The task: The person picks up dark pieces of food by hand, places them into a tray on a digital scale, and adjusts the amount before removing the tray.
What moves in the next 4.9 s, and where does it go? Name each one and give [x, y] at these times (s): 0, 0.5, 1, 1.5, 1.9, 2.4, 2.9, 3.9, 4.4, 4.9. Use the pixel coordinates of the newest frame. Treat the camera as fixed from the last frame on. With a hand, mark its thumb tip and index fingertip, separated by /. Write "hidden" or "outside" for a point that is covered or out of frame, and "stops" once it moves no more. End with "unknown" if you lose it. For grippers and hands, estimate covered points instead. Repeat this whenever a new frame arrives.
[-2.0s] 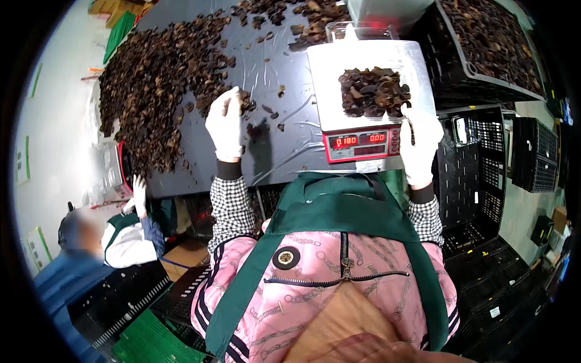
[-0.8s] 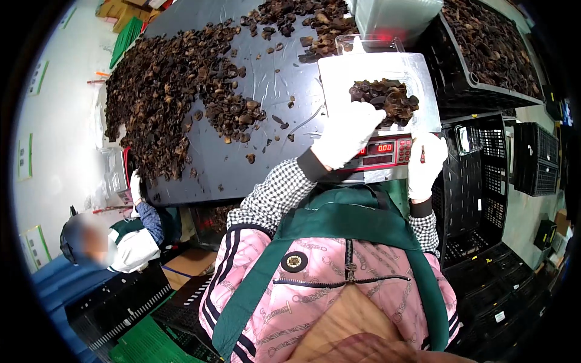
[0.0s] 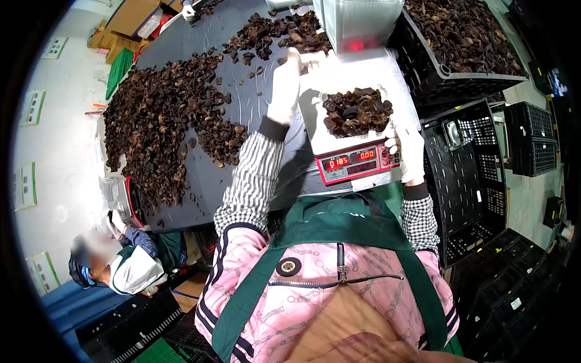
clear plastic clamshell tray: [357, 112] [357, 110] [358, 108] [360, 112] [372, 108] [469, 169] [462, 157] [432, 159] [390, 162] hidden
clear plastic clamshell tray: hidden hidden hidden hidden hidden hidden outside [356, 104] stops
left hand: [296, 49]/[318, 55] [316, 130]/[313, 108] [324, 115]/[320, 104] [330, 134]/[330, 127] [344, 129]/[342, 120] [386, 16]/outside [363, 0]/outside [228, 154]/[232, 145] [209, 176]/[210, 170] [236, 178]/[232, 165]
right hand: [400, 122]/[393, 124] [399, 118]/[392, 123] [396, 118]/[390, 122] [397, 125]/[392, 126] [411, 126]/[404, 122] [467, 172]/[470, 173] [466, 163]/[473, 172] [457, 137]/[461, 124] [264, 132]/[262, 118] [264, 164]/[258, 151]

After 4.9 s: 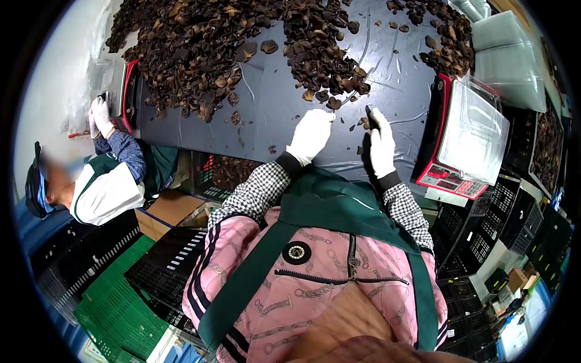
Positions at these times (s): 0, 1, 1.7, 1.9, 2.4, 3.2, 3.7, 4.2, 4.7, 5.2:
handful of dark dried mushrooms: hidden [353, 134] [363, 141] [362, 146] [374, 142] [487, 169] [486, 151] [479, 149] stops
left hand: [328, 126]/[334, 108] [346, 125]/[345, 113] [347, 94]/[349, 87] [359, 139]/[364, 131] [372, 130]/[377, 121] [389, 116]/[399, 107] [455, 155]/[461, 145] [362, 126]/[365, 114] [241, 149]/[240, 142] [327, 95]/[327, 74]
right hand: [374, 131]/[375, 112] [362, 118]/[348, 121] [364, 128]/[352, 121] [371, 134]/[356, 119] [375, 139]/[368, 129] [504, 156]/[500, 151] [493, 148]/[503, 137] [426, 111]/[430, 92] [348, 111]/[342, 92] [370, 159]/[372, 139]

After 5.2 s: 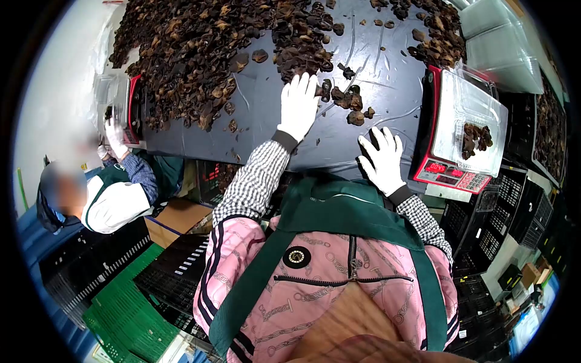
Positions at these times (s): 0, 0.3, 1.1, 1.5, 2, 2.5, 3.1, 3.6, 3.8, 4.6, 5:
handful of dark dried mushrooms: hidden hidden [376, 152] [383, 153] [375, 166] [373, 161] [358, 154] [353, 156] [353, 150] [358, 161] [365, 155]
left hand: [316, 97]/[314, 77] [315, 120]/[315, 110] [373, 155]/[377, 144] [370, 139]/[371, 131] [344, 118]/[344, 112] [340, 104]/[342, 94] [349, 141]/[351, 132] [312, 104]/[308, 84] [317, 95]/[316, 81] [348, 143]/[356, 135] [317, 122]/[317, 106]
right hand: [363, 158]/[363, 138] [367, 114]/[369, 104] [383, 140]/[370, 134] [382, 138]/[375, 132] [375, 153]/[364, 132] [369, 145]/[367, 142] [358, 135]/[350, 132] [347, 143]/[345, 142] [345, 141]/[338, 128] [354, 153]/[346, 143] [366, 147]/[355, 143]

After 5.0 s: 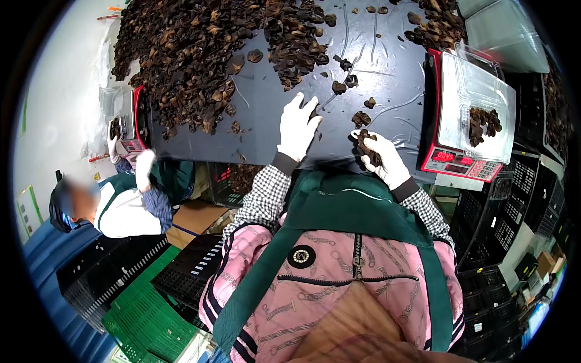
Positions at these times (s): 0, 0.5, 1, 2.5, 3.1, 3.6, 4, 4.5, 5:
handful of dark dried mushrooms: [368, 147] [376, 151] [414, 165] [488, 135] hidden hidden hidden hidden hidden
left hand: [317, 117]/[315, 101] [340, 90]/[342, 82] [355, 83]/[355, 78] [307, 159]/[308, 153] [290, 60]/[265, 42] [333, 70]/[333, 45] [275, 64]/[264, 37] [337, 37]/[345, 30] [384, 131]/[396, 123]
right hand: [367, 139]/[356, 136] [375, 143]/[366, 138] [417, 159]/[407, 150] [502, 130]/[507, 119] [393, 132]/[389, 108] [368, 87]/[368, 72] [346, 92]/[342, 71] [369, 108]/[368, 90] [385, 116]/[374, 104]

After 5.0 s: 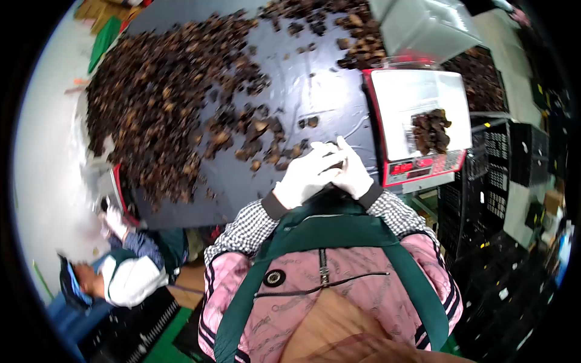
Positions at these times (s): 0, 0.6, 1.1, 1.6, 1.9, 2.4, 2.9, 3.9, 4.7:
handful of dark dried mushrooms: hidden hidden [341, 155] [331, 170] [382, 169] [452, 137] hidden hidden hidden
left hand: [330, 171]/[339, 160] [310, 134]/[310, 126] [335, 159]/[333, 144] [276, 127]/[282, 118] [285, 120]/[286, 103] [444, 148]/[456, 120] [266, 173]/[265, 167] [263, 136]/[259, 133] [226, 163]/[222, 156]
right hand: [330, 155]/[319, 145] [336, 155]/[337, 148] [344, 135]/[332, 139] [329, 160]/[321, 156] [384, 159]/[374, 151] [461, 126]/[461, 113] [450, 139]/[455, 124] [323, 162]/[316, 166] [282, 157]/[276, 146]

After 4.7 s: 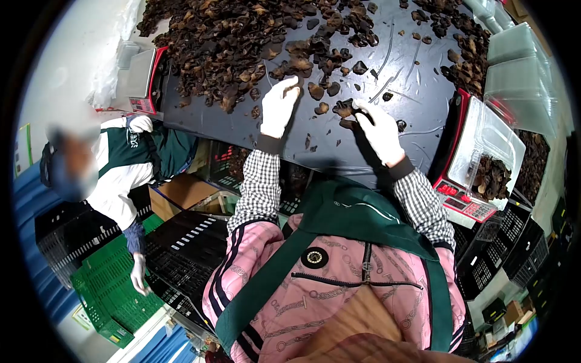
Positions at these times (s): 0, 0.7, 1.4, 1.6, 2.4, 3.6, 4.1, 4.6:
light brown dried mushroom piece: [344, 108] [371, 143] [415, 162] [446, 186] [495, 195] hidden hidden hidden
large dark dried mushroom piece: [300, 66] [300, 66] [340, 80] [345, 90] [489, 187] hidden hidden hidden
left hand: [297, 91]/[296, 82] [312, 93]/[310, 85] [320, 71]/[329, 71] [330, 69]/[331, 63] [490, 182]/[491, 170] [348, 90]/[336, 71] [272, 100]/[256, 96] [261, 80]/[243, 79]
right hand: [360, 115]/[359, 102] [385, 142]/[381, 143] [422, 167]/[419, 161] [451, 193]/[452, 186] [503, 194]/[507, 183] [460, 214]/[462, 194] [356, 170]/[345, 155] [334, 161]/[319, 145]

